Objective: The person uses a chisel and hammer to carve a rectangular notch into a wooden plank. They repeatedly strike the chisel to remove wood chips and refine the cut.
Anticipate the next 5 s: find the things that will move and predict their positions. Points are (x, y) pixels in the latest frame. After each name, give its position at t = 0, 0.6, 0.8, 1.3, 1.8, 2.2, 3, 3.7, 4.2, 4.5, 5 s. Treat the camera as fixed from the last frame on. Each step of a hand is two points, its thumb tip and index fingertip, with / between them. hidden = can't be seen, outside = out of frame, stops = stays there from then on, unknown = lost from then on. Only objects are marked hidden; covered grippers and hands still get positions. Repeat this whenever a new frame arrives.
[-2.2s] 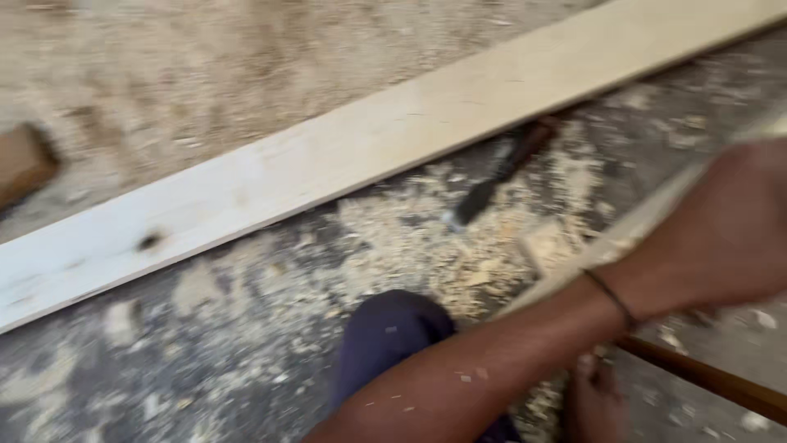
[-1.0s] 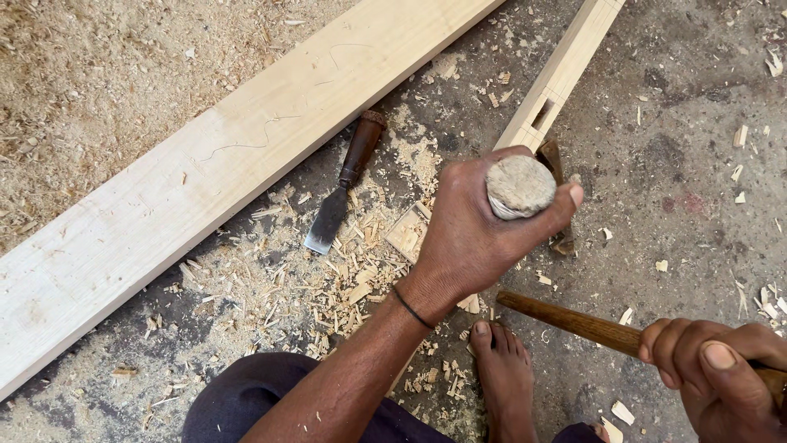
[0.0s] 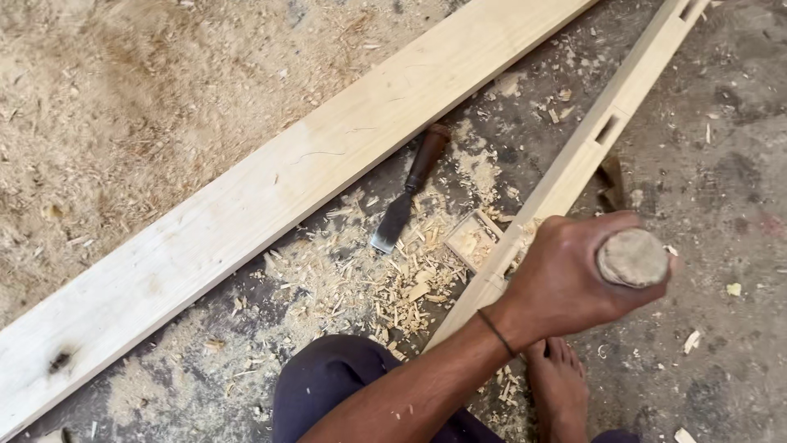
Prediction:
chisel with pale round-topped wooden handle: (631, 260) (611, 263) (611, 267) (599, 171) (489, 224) (517, 230) (539, 228) (580, 243) (634, 256) (639, 247) (607, 264)
adze-like hammer with wooden handle: outside outside outside outside (783, 392) (783, 391) (777, 394) (730, 399) (743, 398) outside (714, 314)
left hand: (663, 281)/(645, 235) (644, 279)/(623, 268) (648, 279)/(626, 271) (679, 194)/(630, 198) (568, 227)/(546, 240) (579, 242)/(550, 253) (604, 241)/(570, 252) (633, 254)/(612, 261) (675, 264)/(656, 266) (670, 261)/(659, 250) (656, 287)/(650, 269)
right hand: (532, 352)/(534, 329) (537, 356)/(540, 341) (531, 348)/(536, 329) (710, 325)/(706, 334) (736, 357)/(725, 387) (733, 360)/(719, 382) (653, 333)/(633, 341) (516, 344)/(519, 345) (518, 347)/(519, 341) (520, 345)/(526, 342) (520, 356)/(521, 342)

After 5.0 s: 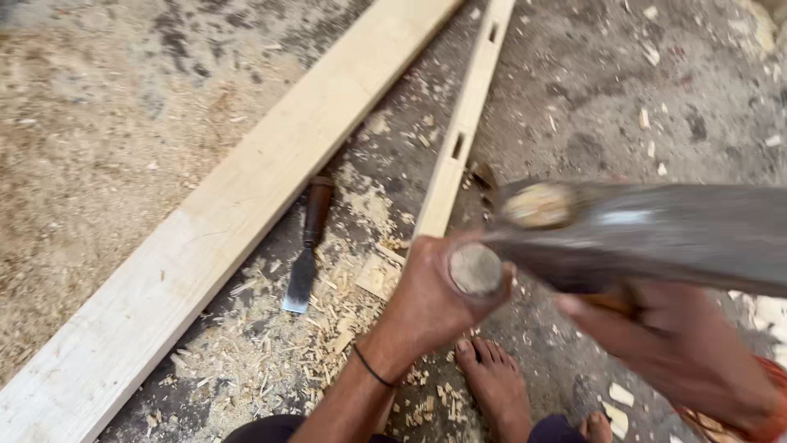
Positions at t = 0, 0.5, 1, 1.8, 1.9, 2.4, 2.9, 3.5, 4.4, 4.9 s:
chisel with pale round-topped wooden handle: (475, 269) (462, 287) (475, 276) (402, 226) (404, 226) (400, 215) (436, 218) (393, 220) (368, 220) (355, 214)
adze-like hammer with wooden handle: (609, 271) (556, 278) (722, 285) (634, 318) (637, 328) (635, 319) (636, 314) (613, 327) hidden hidden
left hand: (516, 278)/(508, 264) (507, 307)/(507, 256) (496, 320)/(499, 270) (457, 242)/(441, 247) (453, 222)/(433, 238) (448, 210)/(433, 228) (477, 218)/(464, 223) (436, 216)/(423, 226) (412, 214)/(397, 227) (393, 207)/(378, 217)
right hand: (470, 364)/(469, 349) (512, 315)/(503, 279) (472, 354)/(476, 336) (599, 299)/(608, 325) (602, 308)/(604, 336) (602, 293)/(603, 322) (601, 288)/(604, 316) (562, 304)/(564, 324) unknown

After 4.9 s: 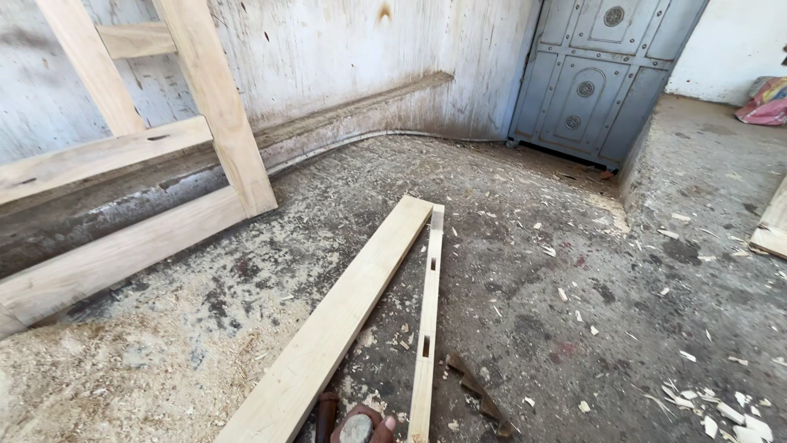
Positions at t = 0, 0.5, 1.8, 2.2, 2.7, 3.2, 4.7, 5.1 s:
chisel with pale round-topped wooden handle: (357, 429) (367, 432) outside (386, 434) (426, 428) (444, 431) (398, 412) (404, 433)
adze-like hammer with wooden handle: hidden hidden outside outside outside (706, 439) outside outside
left hand: (389, 415)/(377, 428) (399, 420)/(388, 431) (408, 426)/outside (423, 424)/outside (453, 422)/(451, 425) (467, 431)/(459, 429) (429, 406)/(426, 417) (434, 417)/(432, 424)

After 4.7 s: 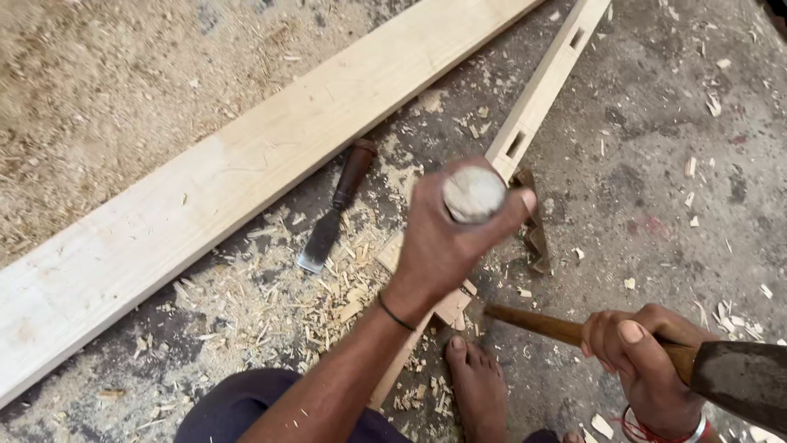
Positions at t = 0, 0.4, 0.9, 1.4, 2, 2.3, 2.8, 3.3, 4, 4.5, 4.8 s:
chisel with pale round-topped wooden handle: (473, 196) (476, 224) (519, 261) (488, 258) (491, 153) (483, 195) (498, 231) (504, 249) (515, 163) (498, 153) (500, 202)
adze-like hammer with wooden handle: (670, 359) (665, 362) (672, 357) (592, 278) (663, 355) (671, 364) (673, 355) (573, 261) (641, 346) (640, 356) (651, 375)
left hand: (525, 210)/(506, 218) (531, 226)/(518, 232) (556, 271)/(535, 267) (518, 282)/(522, 260) (511, 174)/(501, 170) (526, 218)/(510, 227) (535, 242)/(523, 235) (531, 267)/(534, 243) (539, 181)/(527, 183) (520, 173)/(506, 172) (534, 215)/(517, 224)
right hand: (633, 325)/(635, 361) (626, 326)/(627, 362) (638, 333)/(636, 357) (543, 297)/(563, 249) (624, 324)/(622, 352) (630, 336)/(627, 363) (637, 331)/(617, 346) (543, 296)/(546, 297) (601, 321)/(601, 347) (606, 326)/(603, 354) (617, 351)/(611, 378)

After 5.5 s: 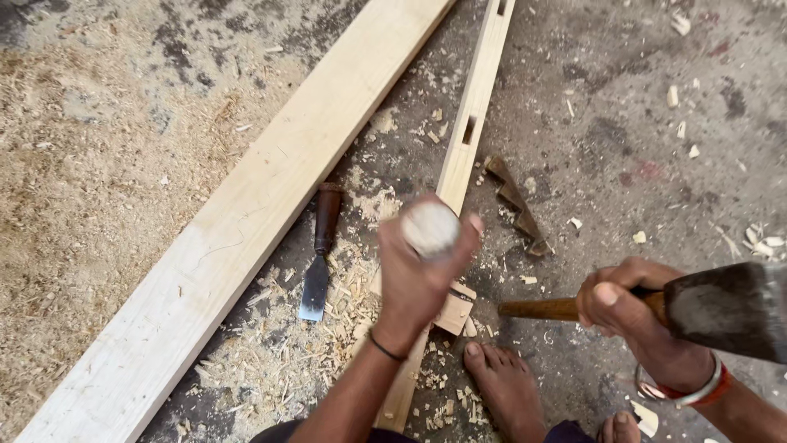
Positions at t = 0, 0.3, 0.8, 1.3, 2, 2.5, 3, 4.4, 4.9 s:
chisel with pale round-topped wooden handle: (429, 229) (484, 280) (491, 283) (491, 328) (407, 247) (395, 260) (458, 168) (449, 174) (367, 187)
adze-like hammer with wooden handle: (654, 309) (722, 286) (714, 265) (638, 304) (665, 318) (677, 324) (657, 307) (649, 333) (659, 333)
left hand: (478, 229)/(466, 243) (513, 268)/(504, 269) (521, 280)/(506, 270) (520, 313)/(488, 326) (468, 236)/(454, 247) (458, 250)/(441, 262) (490, 189)/(487, 185) (478, 153)/(465, 163) (387, 166)/(369, 176)
right hand: (608, 291)/(619, 321) (472, 357)/(468, 335) (480, 356)/(477, 326) (586, 292)/(592, 315) (626, 296)/(625, 320) (644, 299)/(642, 326) (612, 290)/(612, 313) (595, 305)/(611, 345) (621, 311)/(610, 332)

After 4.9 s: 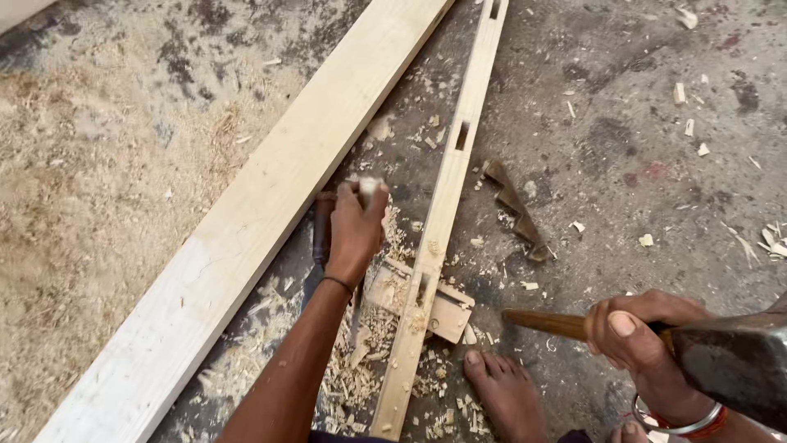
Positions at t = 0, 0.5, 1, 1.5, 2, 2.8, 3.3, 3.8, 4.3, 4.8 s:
chisel with pale round-topped wooden handle: (366, 194) (409, 200) (473, 236) (476, 258) (475, 255) (469, 232) (485, 224) (490, 230) (461, 303) (473, 213)
adze-like hammer with wooden handle: (664, 342) (670, 335) (652, 341) (604, 235) (577, 253) (633, 327) (755, 275) (771, 178) (658, 291) (669, 331)
left hand: (385, 173)/(370, 183) (452, 190)/(407, 181) (508, 249)/(497, 240) (513, 269)/(506, 237) (509, 276)/(500, 252) (510, 240)/(495, 233) (518, 238)/(503, 232) (522, 243)/(509, 229) (499, 278)/(494, 258) (504, 235)/(495, 221)
right hand: (623, 318)/(613, 340) (636, 311)/(630, 338) (573, 315)/(553, 305) (500, 348)/(512, 343) (529, 305)/(528, 287) (563, 326)/(582, 346) (481, 348)/(495, 343) (481, 355)/(489, 345) (585, 309)/(590, 316) (608, 304)/(621, 337)

